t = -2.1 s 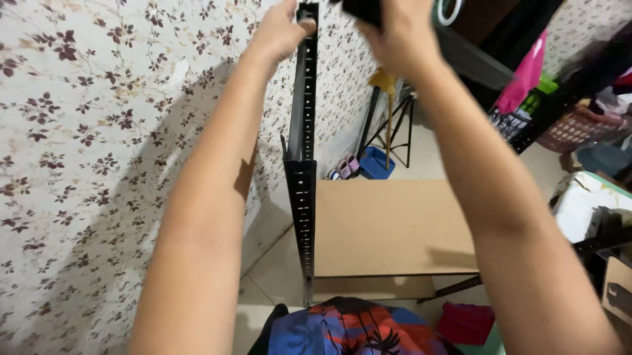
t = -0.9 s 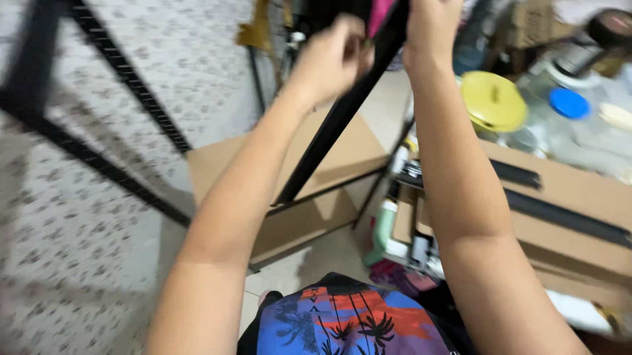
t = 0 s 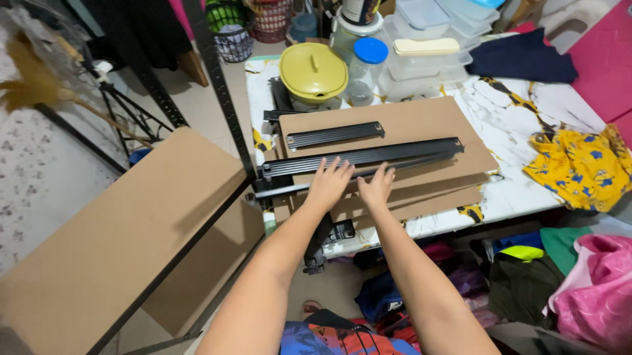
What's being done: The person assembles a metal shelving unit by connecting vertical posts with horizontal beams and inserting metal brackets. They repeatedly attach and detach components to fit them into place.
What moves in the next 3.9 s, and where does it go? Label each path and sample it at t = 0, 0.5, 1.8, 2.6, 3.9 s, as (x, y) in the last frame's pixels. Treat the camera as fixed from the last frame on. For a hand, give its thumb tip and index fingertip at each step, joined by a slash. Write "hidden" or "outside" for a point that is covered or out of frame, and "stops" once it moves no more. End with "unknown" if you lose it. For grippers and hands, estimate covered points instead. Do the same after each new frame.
long black metal beam: (355, 176) (358, 186) (366, 193) stops
left hand: (341, 181)/(349, 165) (337, 175)/(340, 172) (326, 198)/(328, 177) outside outside
right hand: (357, 177)/(386, 160) (354, 187)/(379, 165) (332, 180)/(346, 159) outside outside

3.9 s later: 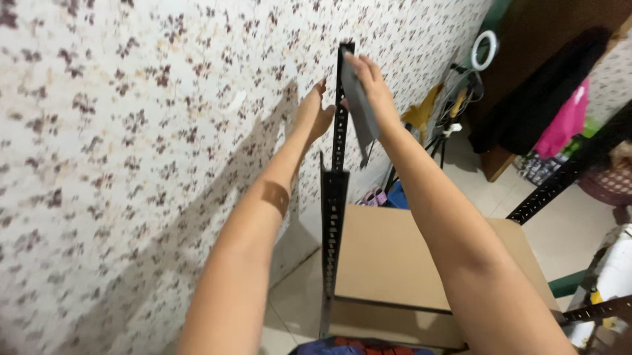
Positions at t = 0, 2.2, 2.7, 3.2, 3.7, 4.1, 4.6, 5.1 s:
short black metal beam: (359, 110) (461, 154) outside outside outside outside stops
right hand: (349, 88)/(344, 59) (418, 121)/(435, 103) (573, 293)/(597, 272) outside outside (568, 338)/(572, 346) (443, 310)/(438, 304) (437, 288)/(430, 287)

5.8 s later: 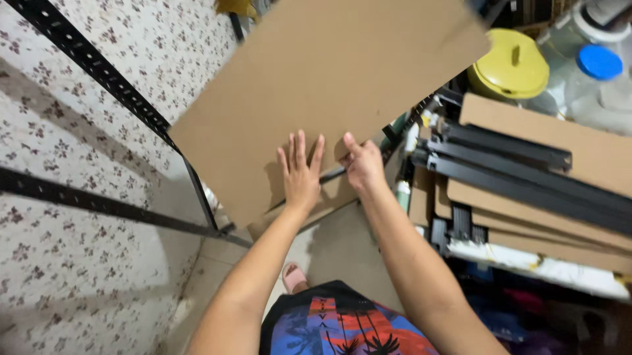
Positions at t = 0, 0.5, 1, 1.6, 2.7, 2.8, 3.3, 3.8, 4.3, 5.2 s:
brown shelf board: (331, 89) (394, 79) (550, 154) (591, 157) (575, 164) stops
long black metal beam: (331, 176) (331, 176) (331, 176) (331, 176) (331, 176) (331, 176) (315, 201) (310, 203) stops
left hand: (309, 168)/(320, 139) (391, 162)/(410, 139) (522, 217)/(550, 202) (590, 204)/(614, 196) (485, 170)/(488, 157) (452, 165)/(452, 158) (358, 186)/(357, 173) (346, 182)/(348, 179) (352, 171)/(353, 168) (362, 172)/(369, 165)
right hand: (348, 136)/(347, 131) (439, 151)/(435, 143) (564, 218)/(558, 212) (612, 201)/(606, 197) (481, 157)/(494, 137) (452, 149)/(460, 131) (412, 130)/(425, 125) (410, 123)/(420, 118) (408, 111)/(415, 109) (413, 118)/(408, 116)

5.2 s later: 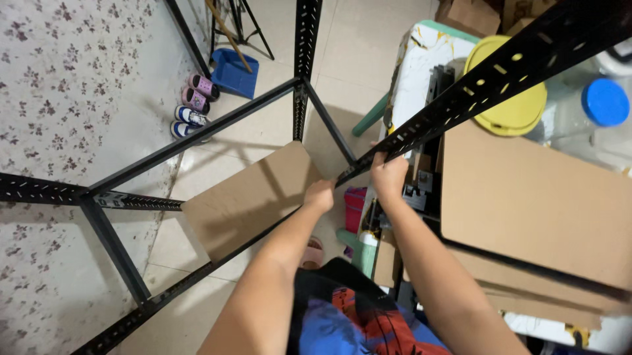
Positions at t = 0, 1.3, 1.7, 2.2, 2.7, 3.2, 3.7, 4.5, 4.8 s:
long black metal beam: (262, 235) (255, 244) (266, 229) (274, 208) (279, 203) (277, 202) (279, 215) (279, 224) (285, 218)
left hand: (327, 193)/(334, 183) (341, 193)/(329, 192) (325, 189)/(318, 182) (221, 240)/(221, 232) (62, 316)/(73, 303) (95, 284)/(103, 276) (146, 297)/(155, 286) (164, 292)/(177, 284) (189, 296)/(203, 289)
right hand: (381, 150)/(376, 145) (391, 133)/(393, 124) (370, 138)/(396, 135) (241, 209)/(240, 193) (182, 277)/(184, 266) (166, 271)/(170, 264) (182, 285)/(181, 283) (193, 288)/(191, 283) (205, 275)/(200, 271)

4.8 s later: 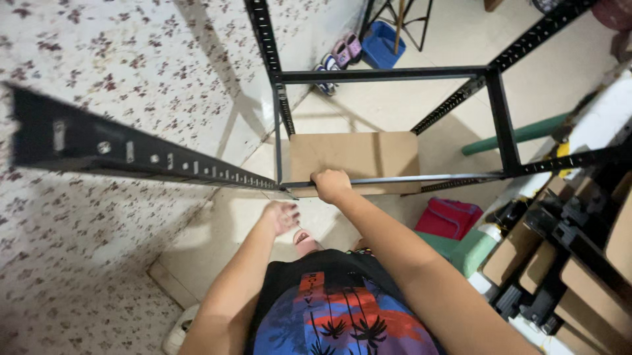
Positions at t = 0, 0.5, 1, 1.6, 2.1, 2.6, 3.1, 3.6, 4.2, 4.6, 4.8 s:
long black metal beam: (395, 179) (391, 177) (377, 193) (373, 179) (371, 182) (369, 186) (367, 190) (497, 169) (557, 208) outside outside
left hand: (285, 201)/(296, 202) (395, 171)/(393, 175) (473, 194)/(470, 184) (471, 193)/(460, 189) (465, 199)/(453, 196) (468, 194)/(455, 191) (482, 189)/(475, 184) (494, 180)/(490, 175) (613, 220)/(601, 202) (599, 253)/(603, 224) (628, 276)/outside
right hand: (322, 186)/(317, 182) (397, 185)/(399, 165) (606, 166)/(624, 171) (590, 167)/(595, 161) (597, 171)/(604, 165) (586, 168)/(594, 161) (597, 164)/(608, 155) (588, 154)/(603, 150) (454, 213)/(465, 195) (627, 263)/(618, 260) outside

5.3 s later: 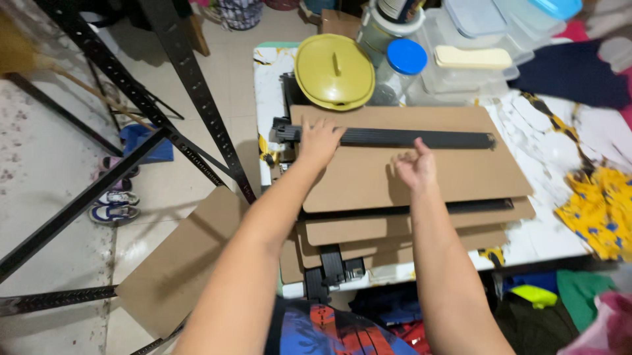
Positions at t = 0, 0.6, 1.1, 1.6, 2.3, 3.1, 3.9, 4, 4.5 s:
long black metal beam: (385, 137) (397, 146) stops
short black metal beam: (205, 158) (205, 158) (205, 164) (211, 148) (222, 164) (218, 173) (234, 178) (236, 176) (228, 170)
left hand: (337, 146)/(343, 131) (279, 170)/(278, 167) (231, 186)/(238, 174) (239, 166)/(239, 167) (244, 183)/(249, 180) (214, 178)/(215, 165) (154, 114)/(156, 105) (154, 114)/(155, 105) (150, 111)/(151, 102)
right hand: (416, 140)/(413, 144) (291, 144)/(297, 127) (231, 162)/(236, 159) (249, 158)/(250, 163) (256, 204)/(263, 201) (223, 186)/(229, 172) (215, 161)/(214, 158) (216, 160)/(215, 158) (201, 147)/(202, 147)

